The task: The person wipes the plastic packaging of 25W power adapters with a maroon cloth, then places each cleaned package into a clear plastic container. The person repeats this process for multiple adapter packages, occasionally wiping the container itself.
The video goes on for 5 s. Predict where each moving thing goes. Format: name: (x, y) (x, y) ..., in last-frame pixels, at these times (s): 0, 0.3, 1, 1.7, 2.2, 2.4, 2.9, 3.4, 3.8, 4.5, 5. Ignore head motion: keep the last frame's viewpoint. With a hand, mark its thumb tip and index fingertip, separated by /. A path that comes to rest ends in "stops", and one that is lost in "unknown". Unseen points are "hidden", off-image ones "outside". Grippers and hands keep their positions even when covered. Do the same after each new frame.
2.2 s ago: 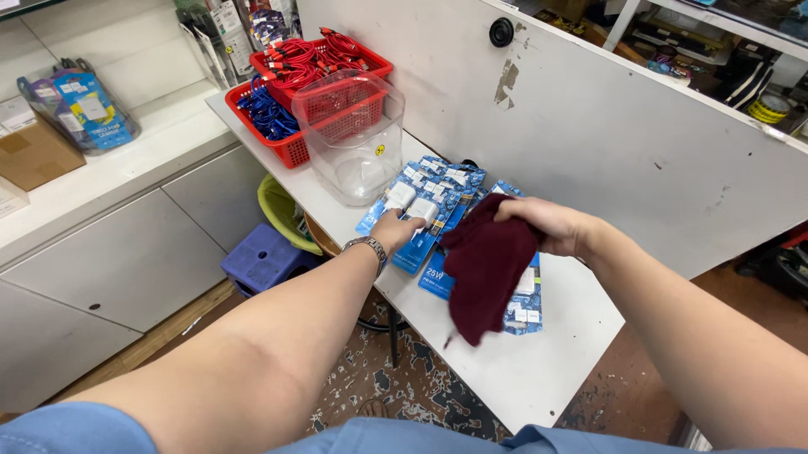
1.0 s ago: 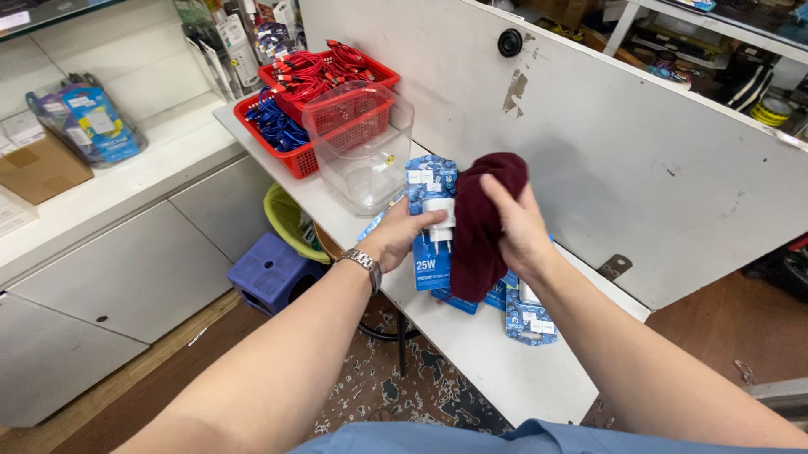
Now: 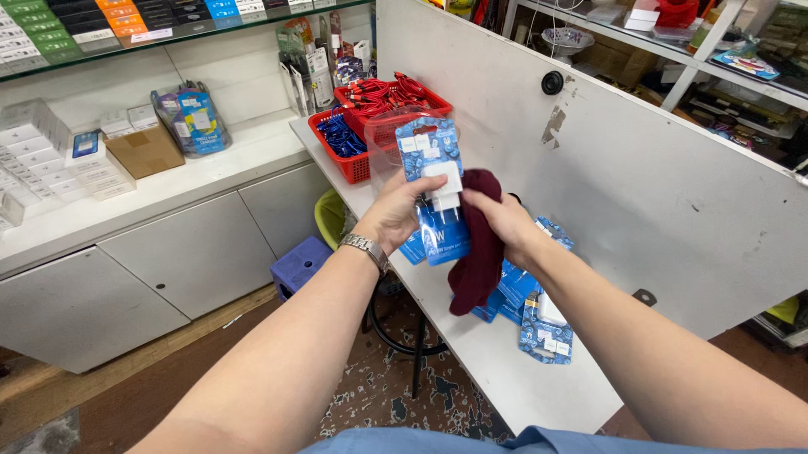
maroon cloth: (480, 246) (480, 255) (445, 259) (467, 275) (512, 312) (512, 301) stops
blue 25W adapter package: (436, 189) (415, 172) (427, 198) (394, 207) (419, 211) (441, 182) (431, 132) (435, 157) (424, 163) (421, 176) (407, 175)
left hand: (441, 178)/(440, 163) (444, 172)/(399, 162) (406, 165)/(445, 175) (384, 185)/(383, 181) (409, 192)/(413, 179) (447, 183)/(431, 141) (419, 129)/(426, 130) (425, 147)/(430, 151) (423, 147)/(428, 148) (441, 126)/(445, 126) (495, 222)/(490, 224)
right hand: (467, 193)/(457, 198) (451, 219)/(459, 202) (432, 230)/(430, 193) (451, 234)/(459, 208) (485, 250)/(506, 261) (472, 140)/(471, 145) (448, 107)/(450, 109) (439, 130)/(443, 126) (439, 132)/(446, 128) (446, 121)/(452, 125) (499, 227)/(511, 235)

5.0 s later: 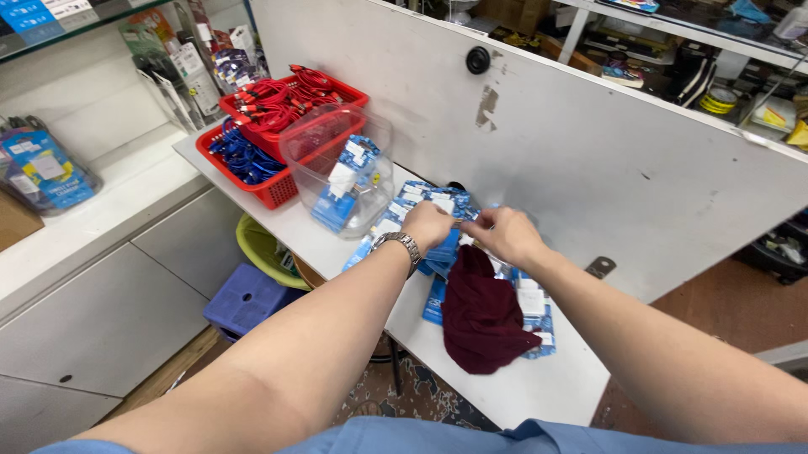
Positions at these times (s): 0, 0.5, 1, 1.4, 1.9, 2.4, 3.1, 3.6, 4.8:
maroon cloth: (482, 315) (483, 305) (503, 267) (473, 234) (458, 202) (407, 159) (421, 190) (417, 186) (370, 202)
blue 25W adapter package: (502, 262) (502, 262) (486, 236) (459, 206) (388, 238) (382, 253) (376, 219) (358, 231) (354, 246)
left hand: (450, 218)/(444, 220) (445, 239)/(439, 244) (475, 248)/(471, 252) (442, 183)/(483, 201) (394, 219)/(405, 220) (399, 251)/(402, 237) (394, 233)/(379, 213) (378, 222)/(372, 213) (346, 225)/(344, 207)
right hand: (460, 229)/(472, 232) (488, 310)/(486, 276) (523, 250)/(529, 238) (458, 256)/(483, 208) (448, 193)/(440, 181) (394, 148)/(392, 137) (408, 177)/(396, 180) (417, 170)/(395, 177) (359, 186)/(351, 181)

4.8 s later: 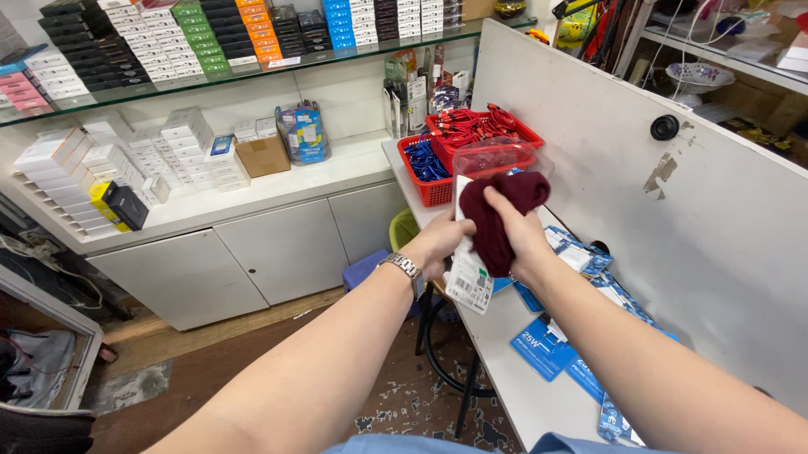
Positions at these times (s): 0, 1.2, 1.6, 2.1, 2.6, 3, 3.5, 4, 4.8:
maroon cloth: (500, 214) (548, 348) (548, 348) (548, 348) (548, 348) (548, 348) (525, 337) (616, 353) (631, 330)
blue 25W adapter package: (482, 206) (482, 206) (492, 213) (463, 193) (458, 198) (464, 202) (473, 209) stops
blue 25W adapter package: (472, 246) (584, 141) (584, 129) (499, 130) (484, 173) (485, 186) (483, 197) stops
blue 25W adapter package: hidden (587, 302) (587, 302) (587, 302) (587, 302) (587, 302) (587, 302) (572, 304) (620, 276)
left hand: (474, 224)/(478, 213) (516, 169)/(513, 158) (505, 195)/(537, 191) (483, 178)/(487, 174) (485, 172)/(497, 164) (527, 168)/(531, 167) (547, 282)/(547, 280) (545, 319)/(524, 329) (593, 285)/(600, 297)
right hand: (497, 196)/(492, 193) (651, 141)/(651, 131) (652, 146)/(656, 139) (541, 129)/(543, 127) (518, 165)/(511, 162) (579, 174)/(573, 180) (510, 366)/(527, 311) (653, 330)/(642, 323) (640, 296)/(624, 292)

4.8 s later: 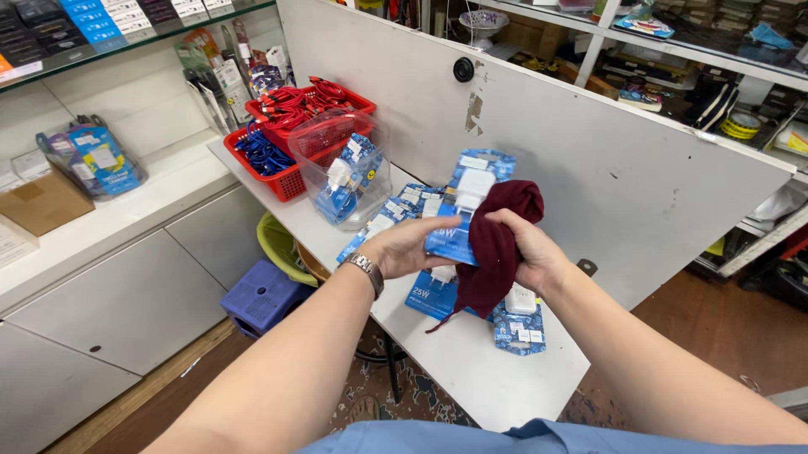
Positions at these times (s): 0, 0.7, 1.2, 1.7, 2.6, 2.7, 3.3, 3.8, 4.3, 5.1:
maroon cloth: (495, 246) (465, 182) (420, 206) (426, 209) (443, 202) (459, 197) (403, 211) (475, 281) stops
blue 25W adapter package: (470, 204) (418, 220) (392, 186) (394, 195) (401, 198) (415, 200) (362, 158) (398, 184) (432, 141) (422, 134)
left hand: (454, 220)/(464, 228) (443, 211)/(429, 182) (399, 212)/(385, 175) (407, 212)/(394, 182) (409, 140)/(430, 154) (420, 155)/(444, 175) (326, 131)/(358, 121) (393, 150)/(400, 159) (369, 137)/(365, 128) (366, 143)/(364, 147)
right hand: (491, 215)/(480, 216) (455, 163)/(452, 159) (401, 179)/(388, 191) (407, 189)/(420, 183) (427, 148)/(424, 161) (446, 137)/(448, 154) (394, 197)/(410, 167) (439, 214)/(458, 212) (469, 108)/(466, 103) (460, 96)/(455, 94)

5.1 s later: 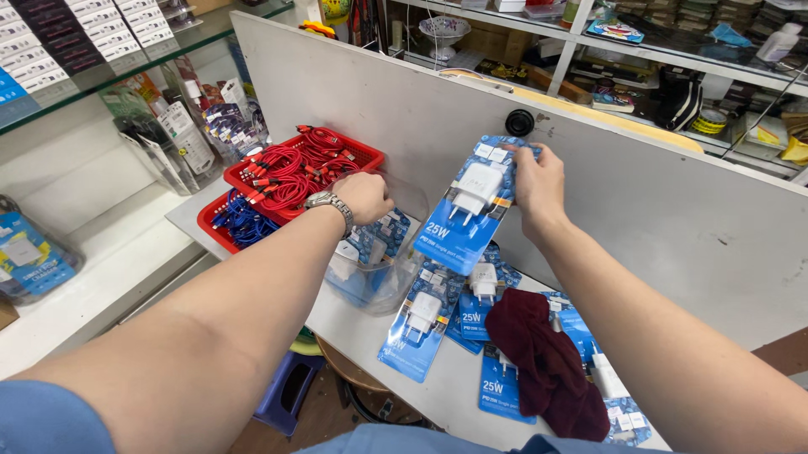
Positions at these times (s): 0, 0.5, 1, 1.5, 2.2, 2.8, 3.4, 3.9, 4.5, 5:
maroon cloth: (545, 363) (545, 363) (545, 363) (545, 363) (545, 363) (545, 363) (539, 371) (547, 327) (571, 313) (574, 320)
blue 25W adapter package: (379, 242) (383, 242) (374, 249) (355, 243) (376, 240) stops
blue 25W adapter package: (472, 199) (461, 205) (462, 196) (377, 198) (390, 213) (390, 214) (411, 221) stops
blue 25W adapter package: (482, 290) (482, 290) (482, 290) (482, 290) (482, 290) (482, 290) (476, 292) (487, 274) (545, 246) (524, 315)
left hand: (386, 205)/(382, 208) (382, 233)/(380, 217) (389, 216)/(396, 217) (356, 216)/(362, 207) (372, 188)/(385, 185) (384, 179)/(389, 163) (467, 300)/(455, 294) (475, 284)/(480, 278) (509, 295)/(515, 267) (552, 291)/(521, 261)
right hand: (517, 152)/(507, 148) (505, 158)/(493, 161) (507, 149)/(494, 147) (399, 172)/(400, 159) (402, 177)/(401, 171) (409, 181)/(407, 169) (524, 393)/(513, 307) (573, 295)/(561, 279) (591, 245)/(567, 233) (589, 258)/(556, 243)

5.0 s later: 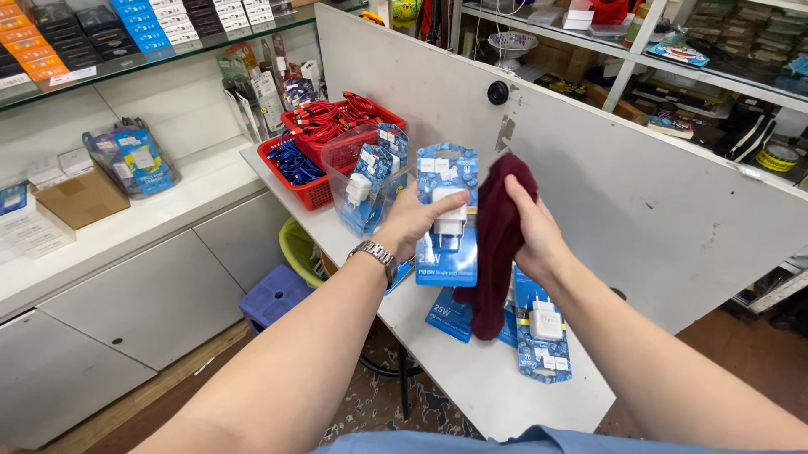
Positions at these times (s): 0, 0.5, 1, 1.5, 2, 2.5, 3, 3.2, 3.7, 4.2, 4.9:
maroon cloth: (497, 242) (474, 234) (483, 251) (474, 224) (443, 286) (461, 296) stops
blue 25W adapter package: (361, 187) (361, 187) (361, 187) (361, 187) (367, 189) (373, 191) (379, 193) (377, 192) (355, 193) stops
blue 25W adapter package: (375, 179) (375, 179) (375, 179) (375, 179) (381, 177) (386, 175) (392, 173) (388, 175) (367, 192) (367, 190) (370, 180)
blue 25W adapter package: (394, 156) (394, 156) (394, 156) (394, 156) (394, 156) (396, 154) (398, 152) (393, 153) hidden hidden (377, 160)
blue 25W adapter package: (447, 214) (459, 193) (449, 201) (453, 220) (398, 185) (441, 157) (442, 116) (430, 115) (377, 142) (380, 163) (395, 163)
left hand: (468, 199)/(461, 185) (458, 197)/(436, 175) (454, 170)/(425, 156) (440, 162)/(470, 179) (373, 142)/(404, 151) (422, 133)/(407, 131) (407, 176)/(381, 146) (400, 174)/(381, 142) (376, 171)/(362, 148) (374, 166)/(366, 156) (376, 143)/(374, 133)
right hand: (505, 184)/(493, 179) (456, 205)/(466, 186) (485, 185)/(470, 195) (460, 155)/(462, 150) (454, 273)/(448, 238) (481, 132)/(479, 126) (474, 107)/(475, 99) (459, 105)/(462, 97) (392, 115)/(394, 113) (386, 140)/(385, 123) (399, 125)/(402, 132)

